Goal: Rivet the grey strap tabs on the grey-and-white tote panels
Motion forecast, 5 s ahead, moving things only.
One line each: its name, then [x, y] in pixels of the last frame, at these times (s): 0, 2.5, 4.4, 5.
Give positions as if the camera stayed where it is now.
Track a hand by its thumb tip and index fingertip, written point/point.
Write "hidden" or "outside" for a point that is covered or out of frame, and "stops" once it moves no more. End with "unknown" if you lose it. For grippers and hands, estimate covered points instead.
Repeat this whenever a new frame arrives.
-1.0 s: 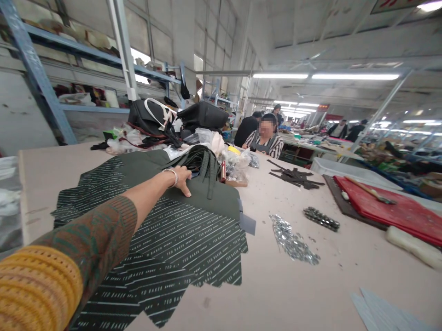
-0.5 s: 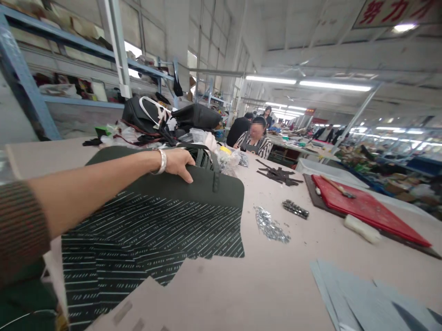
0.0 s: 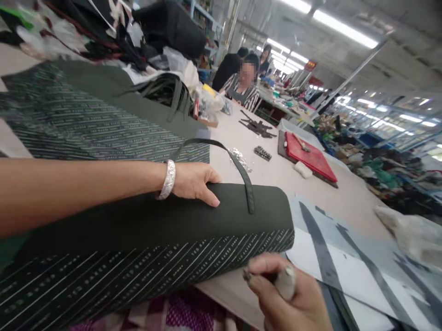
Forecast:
green patterned tote panel with grey-and-white backing: [152, 241] hidden [170, 193] [168, 201]
white-handled hand tool: hidden [289, 222] [231, 161] [198, 198]

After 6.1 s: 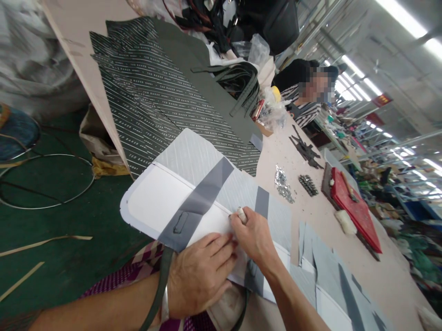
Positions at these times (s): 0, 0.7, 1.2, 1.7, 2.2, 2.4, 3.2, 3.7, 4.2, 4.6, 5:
green patterned tote panel with grey-and-white backing: [207, 210] [213, 212] [215, 199] [215, 199] [216, 198] [215, 198] [211, 197] stops
white-handled hand tool: [242, 216] [242, 215] [241, 216] [281, 235] [249, 218] [241, 216] [245, 215] [245, 213] [245, 214] [275, 231] [254, 222]
left hand: [236, 282]/[240, 257] [133, 225]/[161, 217] [223, 228]/[231, 223] stops
right hand: [237, 215]/[242, 225] [238, 218]/[241, 225] [237, 219]/[239, 227] [284, 211]/[280, 219] [239, 215]/[233, 215] [235, 214]/[230, 220] [236, 214]/[236, 224] [236, 213]/[238, 223] [236, 214]/[236, 222] [306, 208]/[303, 211] [280, 208]/[278, 213]

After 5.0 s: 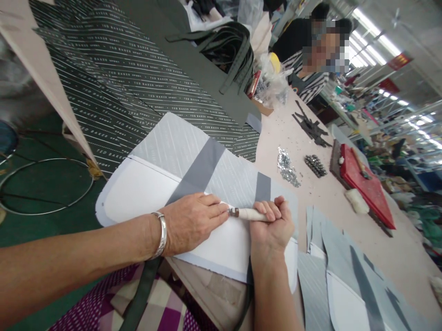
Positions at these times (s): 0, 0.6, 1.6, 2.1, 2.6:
white-handled hand tool: [254, 214] [249, 213] [249, 207] [220, 175] [244, 202]
left hand: [217, 226]/[230, 217] [216, 227]/[227, 218] [217, 230]/[219, 224] unknown
right hand: [283, 196]/[280, 202] [282, 189]/[273, 190] [241, 182]/[230, 186] [201, 162]/[198, 174] [258, 164]/[251, 173]

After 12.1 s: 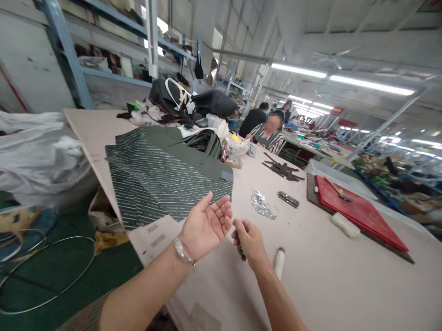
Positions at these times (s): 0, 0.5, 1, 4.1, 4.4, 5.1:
strip of metal snap fasteners: [240, 246] hidden hidden hidden hidden [226, 311]
left hand: [214, 195]/[226, 198] [244, 230]/[280, 259] unknown
right hand: [234, 217]/[233, 229] outside/[153, 293] unknown

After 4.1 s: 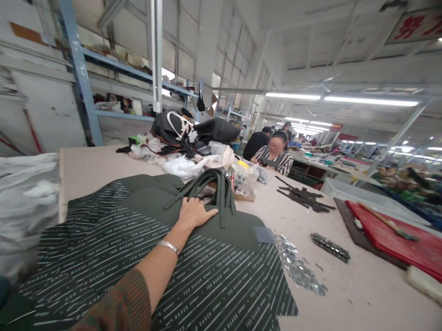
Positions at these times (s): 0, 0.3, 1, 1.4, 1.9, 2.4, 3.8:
left hand: [216, 210]/[205, 207] [222, 223]/[217, 211] unknown

